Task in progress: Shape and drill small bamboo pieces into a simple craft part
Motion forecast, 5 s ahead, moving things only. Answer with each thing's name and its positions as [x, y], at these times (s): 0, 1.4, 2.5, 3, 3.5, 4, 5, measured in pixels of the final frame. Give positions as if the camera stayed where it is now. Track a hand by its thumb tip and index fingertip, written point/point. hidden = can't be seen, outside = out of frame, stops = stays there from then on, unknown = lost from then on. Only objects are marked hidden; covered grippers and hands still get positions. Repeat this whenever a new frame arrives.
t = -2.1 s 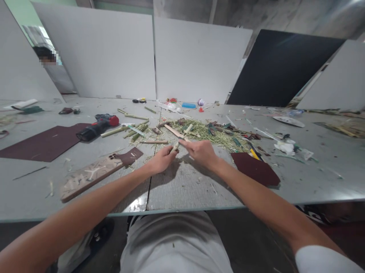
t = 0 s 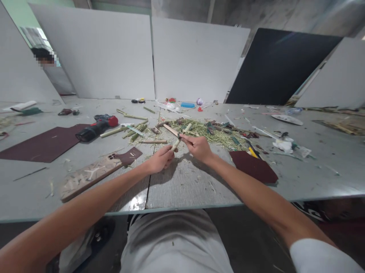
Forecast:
pale green bamboo stick: [181, 137] [183, 136] [181, 135] [180, 137] [181, 138] [184, 139] [165, 129]
small green-backed maroon sandpaper piece: [181, 136] [176, 145] [182, 137] [179, 140] [174, 151] [174, 153] [179, 142]
left hand: [176, 152]/[173, 156] [178, 153]/[175, 158] [178, 153]/[173, 156] [176, 157]/[175, 155] [176, 158]/[175, 156] [177, 158]/[176, 156] [174, 145]/[169, 148]
right hand: [181, 148]/[175, 143] [182, 148]/[176, 142] [181, 147]/[175, 142] [180, 148]/[174, 144] [181, 150]/[174, 147] [181, 150]/[174, 147] [183, 141]/[185, 148]

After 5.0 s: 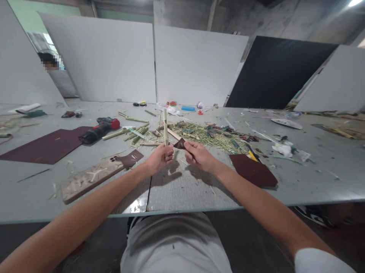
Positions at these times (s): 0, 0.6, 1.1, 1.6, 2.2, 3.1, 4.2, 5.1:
pale green bamboo stick: [166, 131] [180, 148] [175, 133] [174, 134] [177, 137] [171, 132] [172, 123] [168, 127]
small green-backed maroon sandpaper piece: [180, 144] [176, 160] [174, 130] [174, 130] [174, 147] [168, 132] [168, 123] [169, 122]
left hand: [175, 147]/[170, 150] [176, 160]/[176, 160] [171, 138]/[171, 123] [171, 141]/[180, 129] [175, 148]/[169, 158] [169, 130]/[172, 124] [170, 127]/[173, 121] [166, 125]/[170, 118]
right hand: [183, 143]/[186, 150] [183, 149]/[182, 146] [181, 144]/[181, 150] [178, 141]/[179, 152] [188, 146]/[188, 146] [180, 143]/[171, 128] [179, 140]/[173, 124] [175, 142]/[170, 125]

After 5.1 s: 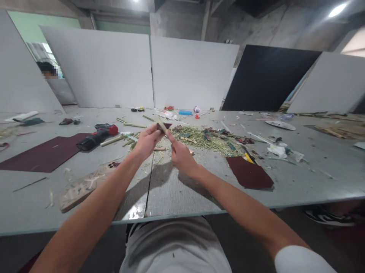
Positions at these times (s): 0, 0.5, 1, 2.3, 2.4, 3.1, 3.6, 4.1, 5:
small green-backed maroon sandpaper piece: [165, 127] [165, 131] [167, 132] [167, 133] [169, 133] [167, 129] [164, 124] [166, 126] [168, 137]
left hand: [163, 129]/[166, 123] [166, 132]/[170, 129] [167, 132]/[172, 130] [167, 132]/[171, 129] [166, 131]/[170, 129] [168, 131]/[172, 128] [168, 131]/[171, 128] [169, 131]/[172, 129] [166, 133]/[170, 131]
right hand: [172, 146]/[166, 130] [171, 142]/[172, 150] [173, 139]/[175, 151] [172, 141]/[175, 152] [173, 141]/[175, 152] [172, 142]/[176, 155] stops

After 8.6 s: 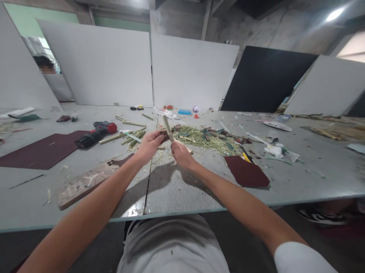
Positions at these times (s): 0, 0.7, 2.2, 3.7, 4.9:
pale green bamboo stick: [169, 131] [167, 134] [167, 129] [177, 134] [169, 131]
right hand: [172, 141]/[174, 152] [172, 141]/[176, 151] [170, 141]/[173, 153] [180, 136]/[182, 151] [174, 141]/[175, 151]

